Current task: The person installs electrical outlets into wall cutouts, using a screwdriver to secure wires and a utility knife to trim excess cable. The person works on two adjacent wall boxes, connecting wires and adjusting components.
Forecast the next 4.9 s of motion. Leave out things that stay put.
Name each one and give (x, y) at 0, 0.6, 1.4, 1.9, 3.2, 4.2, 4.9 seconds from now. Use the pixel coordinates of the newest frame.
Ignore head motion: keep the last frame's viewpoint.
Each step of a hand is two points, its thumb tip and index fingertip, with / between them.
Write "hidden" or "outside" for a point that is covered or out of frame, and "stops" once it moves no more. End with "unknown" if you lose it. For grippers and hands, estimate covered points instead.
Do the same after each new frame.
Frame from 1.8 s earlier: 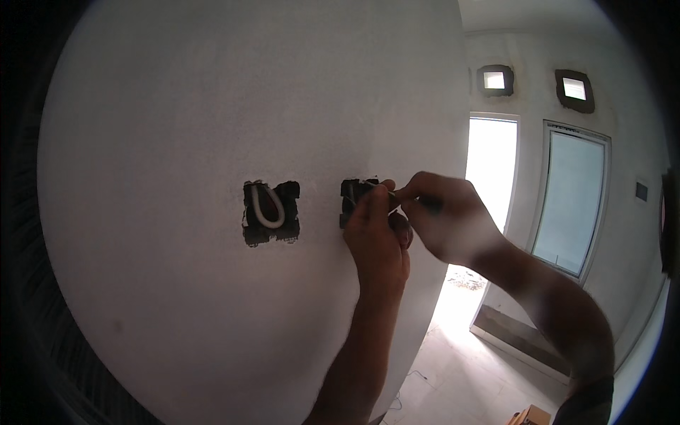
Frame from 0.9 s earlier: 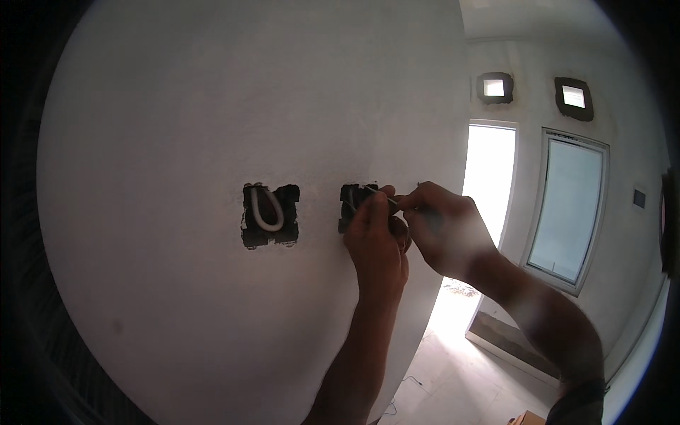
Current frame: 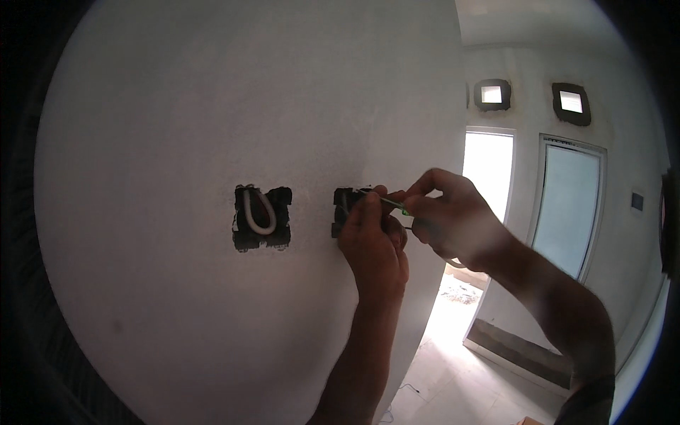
green-handled screwdriver: (404, 208) (399, 207) (403, 211) (407, 208) (403, 206) (415, 210) (407, 189)
left hand: (371, 193)/(386, 189) (368, 194)/(383, 190) (368, 197)/(386, 191) (374, 195)/(388, 191) (373, 193)/(388, 187) (369, 196)/(382, 185) (377, 184)/(388, 175)
right hand: (411, 201)/(413, 205) (402, 218)/(402, 207) (399, 210)/(405, 200) (407, 216)/(402, 204) (403, 214)/(401, 206) (408, 215)/(411, 204) (422, 198)/(424, 183)

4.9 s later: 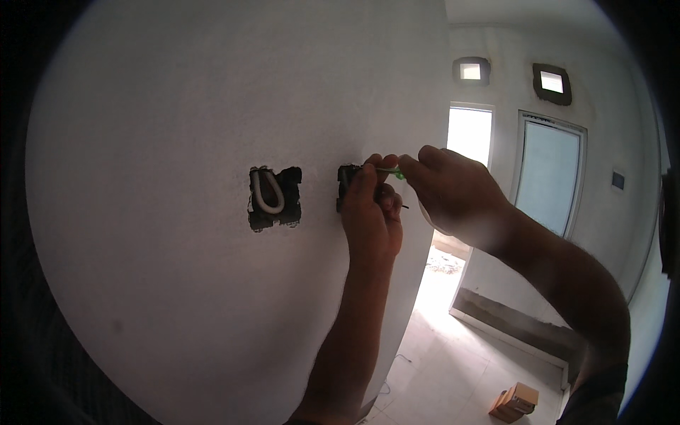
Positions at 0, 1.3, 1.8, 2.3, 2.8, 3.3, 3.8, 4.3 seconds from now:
green-handled screwdriver: (396, 172) (388, 183) (373, 179) (380, 182) (387, 185) (395, 188) (485, 294) (479, 412)
left hand: (367, 167)/(377, 159) (360, 192)/(364, 186) (339, 179)/(345, 169) (340, 180)/(342, 173) (339, 180)/(341, 174) (333, 184)/(339, 173) (334, 176)/(328, 170) (241, 177)/(225, 159)
right hand: (410, 181)/(411, 167) (404, 196)/(401, 189) (386, 201)/(385, 182) (383, 203)/(377, 178) (388, 205)/(376, 184) (418, 209)/(405, 199) (487, 301)/(489, 299) (476, 412)/(474, 411)

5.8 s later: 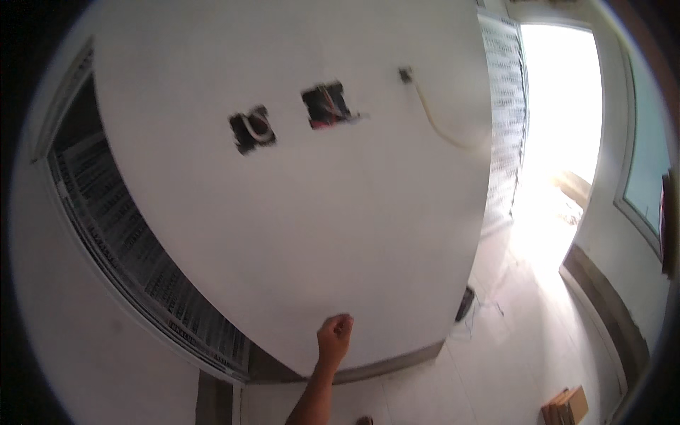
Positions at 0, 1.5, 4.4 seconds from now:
cable with red, blue and black wires: (334, 109) (341, 97) (343, 87)
left hand: (349, 319)/(346, 317) (318, 74)/(313, 72) (362, 139)/(343, 123)

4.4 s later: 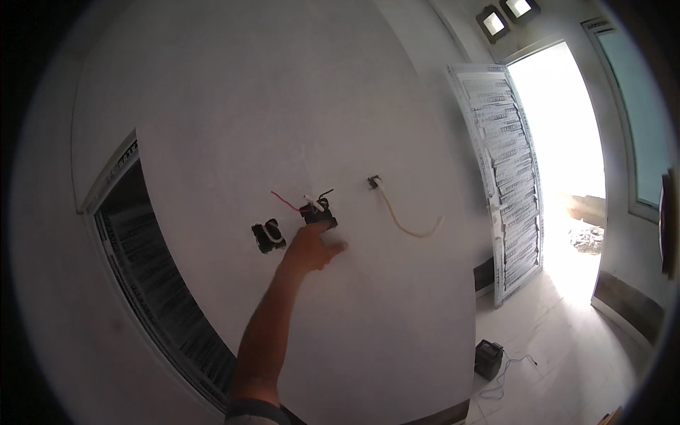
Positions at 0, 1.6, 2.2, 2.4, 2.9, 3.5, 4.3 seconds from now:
green-handled screwdriver: hidden hidden hidden hidden hidden (431, 322) (354, 225)
left hand: (342, 239)/(330, 227) (333, 233)/(333, 227) (340, 227)/(328, 226) (336, 238)/(313, 235) (341, 240)/(325, 224) (365, 342)/(364, 334) outside

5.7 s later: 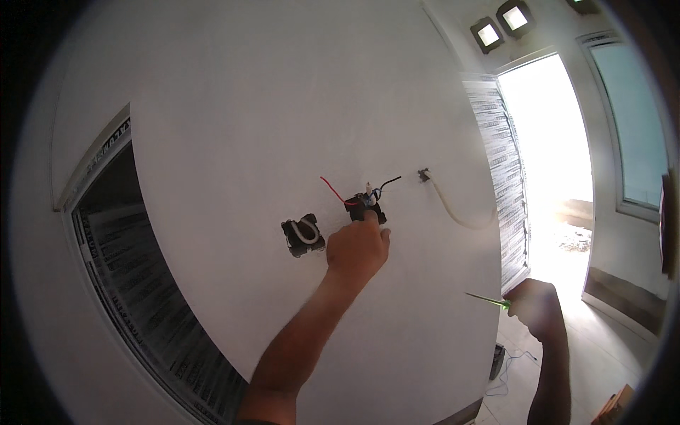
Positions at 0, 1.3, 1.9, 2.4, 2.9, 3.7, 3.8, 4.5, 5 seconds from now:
green-handled screwdriver: (501, 304) (472, 304) (417, 320) (415, 322) (410, 322) (396, 316) (395, 315) (348, 273) (342, 269)
left hand: (384, 234)/(369, 226) (306, 257)/(298, 251) (303, 215)/(295, 212) (301, 259)/(298, 237) (279, 235)/(278, 227) (273, 251)/(267, 250) (271, 258)/(264, 256) (333, 261)/(341, 254) (331, 258)/(340, 251)
right hand: (514, 307)/(508, 299) (483, 314)/(476, 303) (425, 328)/(418, 315) (422, 329)/(417, 317) (417, 326)/(412, 315) (398, 323)/(395, 316) (398, 324)/(395, 316) (350, 279)/(346, 265) (342, 274)/(341, 263)

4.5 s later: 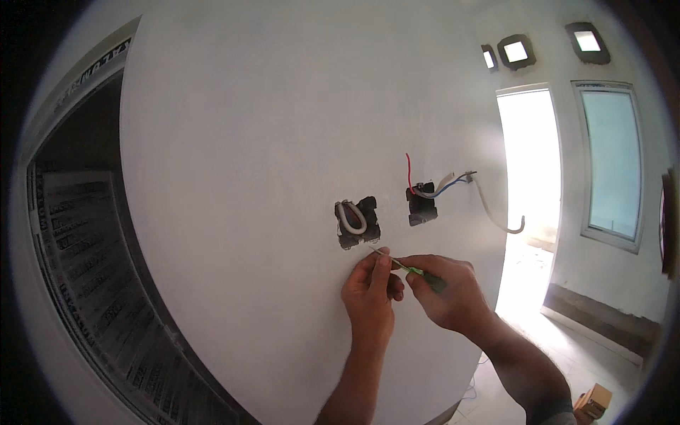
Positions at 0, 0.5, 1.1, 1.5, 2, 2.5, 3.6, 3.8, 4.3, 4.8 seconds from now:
green-handled screwdriver: (411, 270) (405, 265) (382, 248) (394, 256) (387, 253) (390, 252) (395, 252) (420, 261) (406, 258) (393, 256)
left hand: (381, 257)/(385, 250) (381, 253)/(387, 246) (384, 252)/(403, 240) (377, 252)/(392, 240) (376, 250)/(392, 238) (374, 248)/(390, 234) (372, 248)/(390, 234) (381, 252)/(399, 240) (376, 250)/(395, 238) (365, 246)/(380, 233)
right hand: (415, 277)/(406, 261) (408, 270)/(401, 258) (400, 286)/(398, 259) (398, 262)/(402, 253) (389, 255)/(394, 239) (396, 252)/(403, 247) (406, 266)/(411, 252) (422, 288)/(415, 267) (418, 286)/(419, 256) (402, 274)/(412, 258)

